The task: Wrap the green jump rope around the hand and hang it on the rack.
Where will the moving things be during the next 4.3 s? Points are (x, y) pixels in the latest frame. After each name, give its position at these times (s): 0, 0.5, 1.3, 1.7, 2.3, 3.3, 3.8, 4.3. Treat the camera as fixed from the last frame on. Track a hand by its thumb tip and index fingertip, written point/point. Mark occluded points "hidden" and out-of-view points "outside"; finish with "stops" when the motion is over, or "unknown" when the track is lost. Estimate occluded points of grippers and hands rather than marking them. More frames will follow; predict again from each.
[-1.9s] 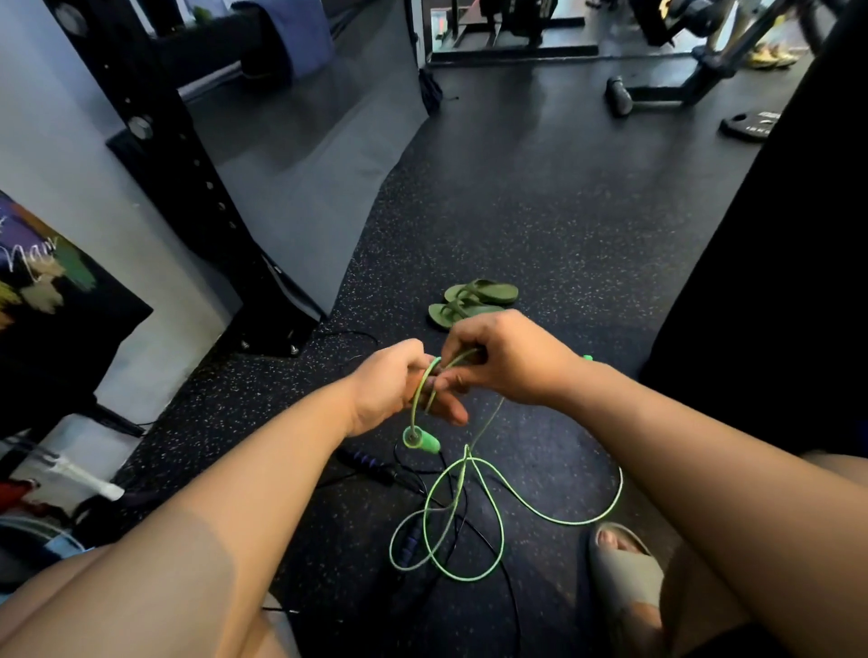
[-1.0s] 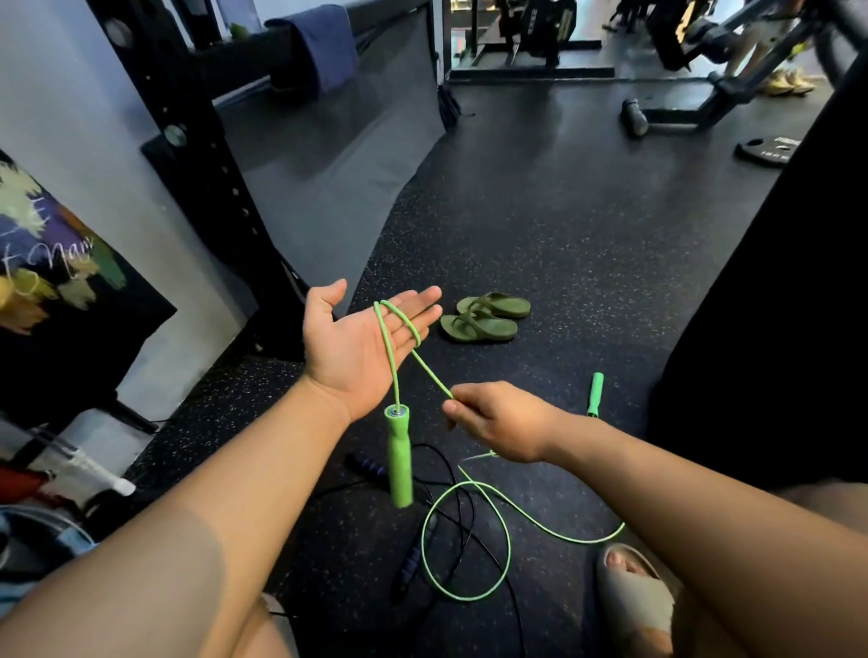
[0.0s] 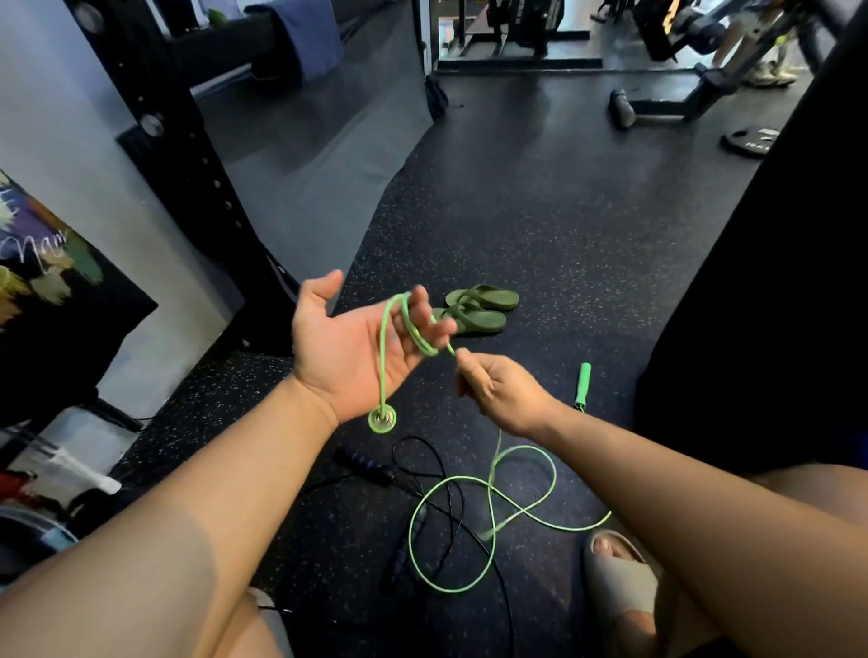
green jump rope: (418, 341) (377, 350) (431, 357) (398, 345) (444, 401) (430, 388) (435, 381) (364, 338)
left hand: (350, 272)/(428, 297) (360, 293)/(408, 329) (383, 288)/(463, 330) (360, 291)/(413, 312) (434, 318)/(479, 402) (420, 317)/(470, 386) (399, 291)/(465, 360) (328, 275)/(394, 310)
right hand: (454, 353)/(463, 392) (426, 384)/(434, 401) (452, 351)/(454, 380) (433, 399)/(447, 423) (456, 349)/(492, 357) (442, 360)/(473, 388) (449, 344)/(459, 392) (429, 387)/(449, 419)

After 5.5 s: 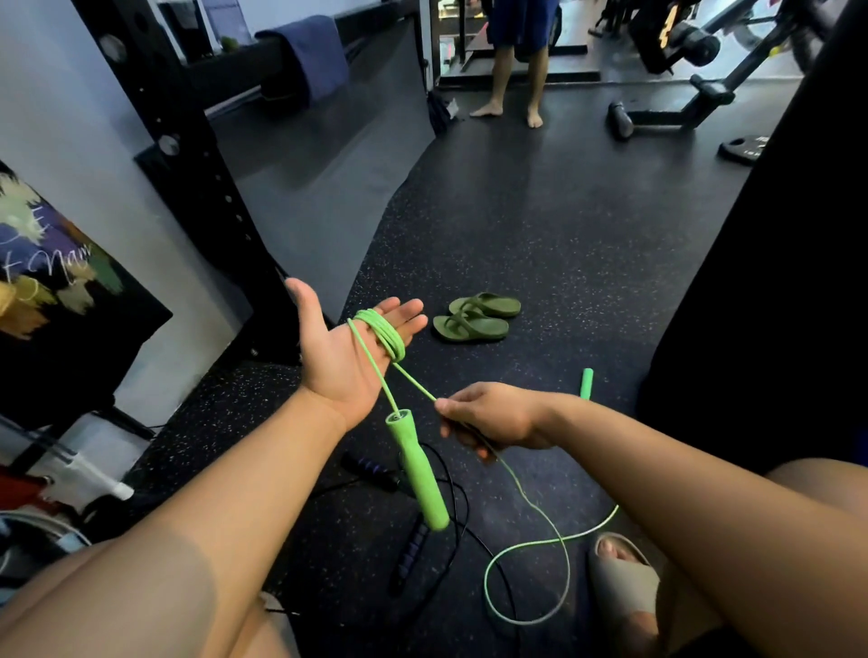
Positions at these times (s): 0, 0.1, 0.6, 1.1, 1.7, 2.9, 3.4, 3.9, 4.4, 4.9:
green jump rope: (388, 339) (382, 348) (438, 404) (396, 335) (424, 402) (400, 358) (374, 338) (405, 366) (434, 366) (381, 339)
left hand: (298, 283)/(405, 304) (314, 285)/(405, 318) (403, 293)/(466, 407) (281, 276)/(403, 297) (401, 312)/(464, 415) (349, 294)/(425, 346) (299, 273)/(397, 308) (350, 279)/(440, 350) (369, 280)/(458, 376) (287, 275)/(399, 301)
right hand: (434, 398)/(446, 431) (435, 392)/(447, 426) (449, 355)/(481, 372) (434, 382)/(446, 426) (442, 371)/(461, 385) (418, 393)/(435, 407) (446, 441)/(462, 457) (496, 431)/(520, 409) (451, 363)/(441, 366) (430, 421)/(436, 436)

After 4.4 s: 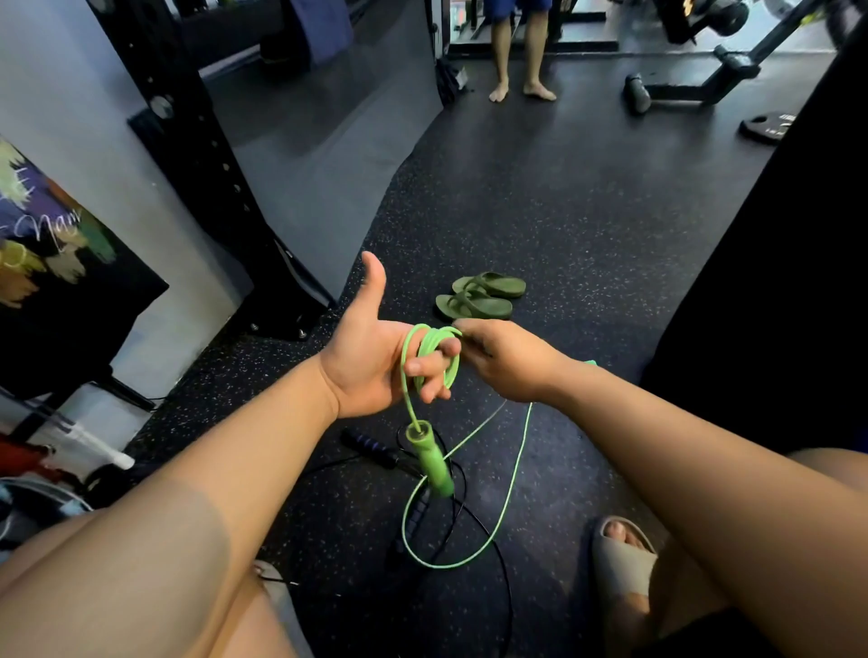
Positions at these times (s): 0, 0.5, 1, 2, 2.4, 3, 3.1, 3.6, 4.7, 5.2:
green jump rope: (434, 345) (380, 315) (419, 392) (392, 343) (424, 388) (396, 322) (385, 314) (409, 375) (404, 329) (419, 355)
left hand: (367, 251)/(458, 356) (280, 245)/(399, 276) (419, 296)/(448, 412) (354, 267)/(429, 339) (415, 294)/(452, 409) (294, 251)/(413, 291) (280, 250)/(399, 280) (397, 287)/(440, 384) (322, 254)/(418, 302) (387, 281)/(460, 354)
right hand: (452, 342)/(441, 344) (428, 400)/(435, 416) (435, 369)/(451, 359) (428, 380)/(441, 391) (447, 360)/(452, 356) (431, 372)/(428, 394) (429, 387)/(430, 409) (429, 370)/(443, 371) (442, 392)/(450, 413) (439, 366)/(466, 375)

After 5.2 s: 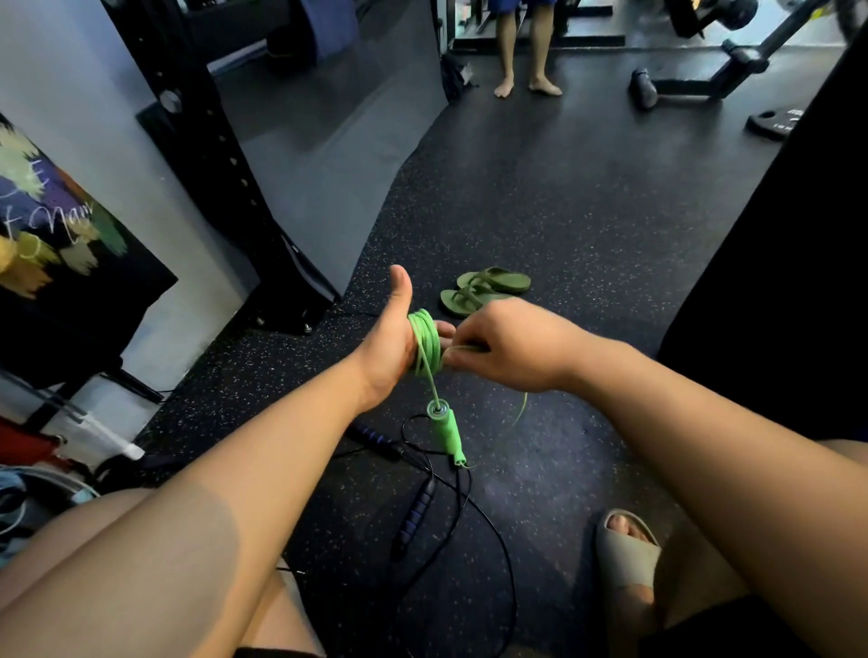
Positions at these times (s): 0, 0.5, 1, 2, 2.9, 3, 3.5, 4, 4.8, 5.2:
green jump rope: (427, 345) (458, 362) (390, 303) (445, 357) (414, 346) (423, 362) (444, 386) (419, 367) (166, 360) (67, 447)
left hand: (396, 271)/(467, 345) (412, 273)/(475, 382) (298, 234)/(414, 277) (384, 258)/(453, 367) (386, 266)/(443, 341) (412, 282)/(456, 379) (408, 278)/(449, 396) (383, 262)/(418, 360) (181, 327)/(189, 340) (64, 433)/(96, 415)
right hand: (448, 355)/(474, 365) (458, 329)/(477, 343) (442, 371)/(444, 397) (462, 320)/(482, 356) (431, 380)/(452, 389) (436, 378)/(451, 379) (450, 350)/(450, 357) (427, 352)/(417, 349) (219, 313)/(207, 314) (105, 417)/(100, 410)

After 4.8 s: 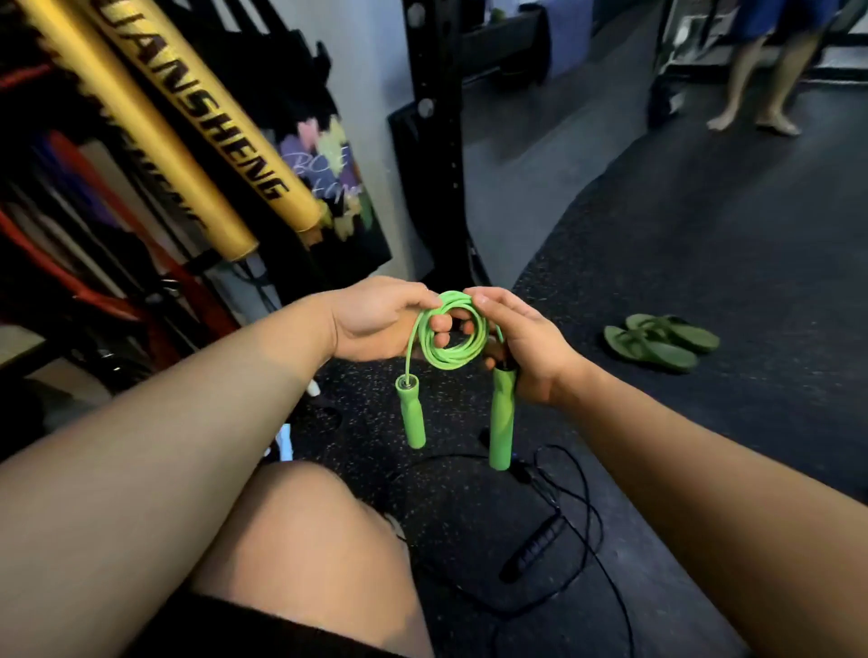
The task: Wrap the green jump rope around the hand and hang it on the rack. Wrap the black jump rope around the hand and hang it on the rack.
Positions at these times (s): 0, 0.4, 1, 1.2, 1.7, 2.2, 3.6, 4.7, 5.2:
green jump rope: (452, 334) (344, 379) (259, 412) (253, 402) (240, 401) (237, 400) (265, 405) stops
black jump rope: (557, 516) (557, 516) (557, 516) (557, 516) (557, 516) (557, 516) (557, 516) (536, 519) (551, 478)
left hand: (441, 305)/(448, 319) (311, 362)/(332, 355) (229, 402)/(228, 392) (221, 392)/(218, 386) (213, 389)/(213, 385) (211, 398)/(209, 410) (513, 471)/(500, 469) (515, 463)/(520, 459) (531, 445)/(531, 433)
right hand: (469, 301)/(456, 299) (342, 359)/(337, 352) (255, 388)/(255, 381) (250, 379)/(250, 374) (241, 380)/(240, 376) (231, 374)/(244, 373) (545, 484)/(546, 482) (545, 493)/(544, 489) (561, 493)/(570, 481)

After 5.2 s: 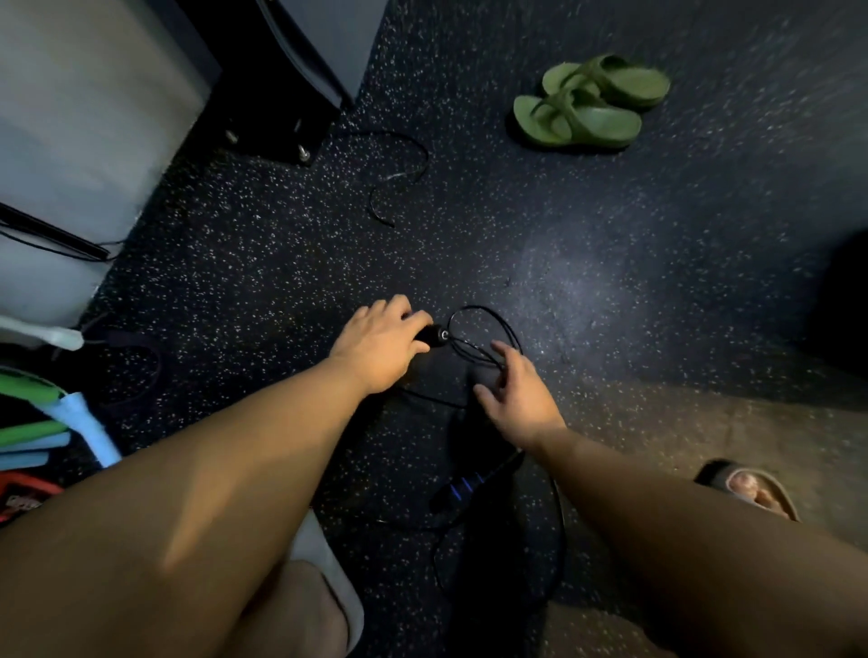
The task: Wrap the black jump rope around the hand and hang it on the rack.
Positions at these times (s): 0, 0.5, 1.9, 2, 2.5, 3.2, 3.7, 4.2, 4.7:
black jump rope: (468, 355) (572, 458) outside (800, 559) (791, 596) outside (620, 473) outside outside
left hand: (427, 334)/(426, 312) (439, 292)/(415, 291) unknown
right hand: (480, 383)/(491, 358) (556, 205)/(542, 244) unknown

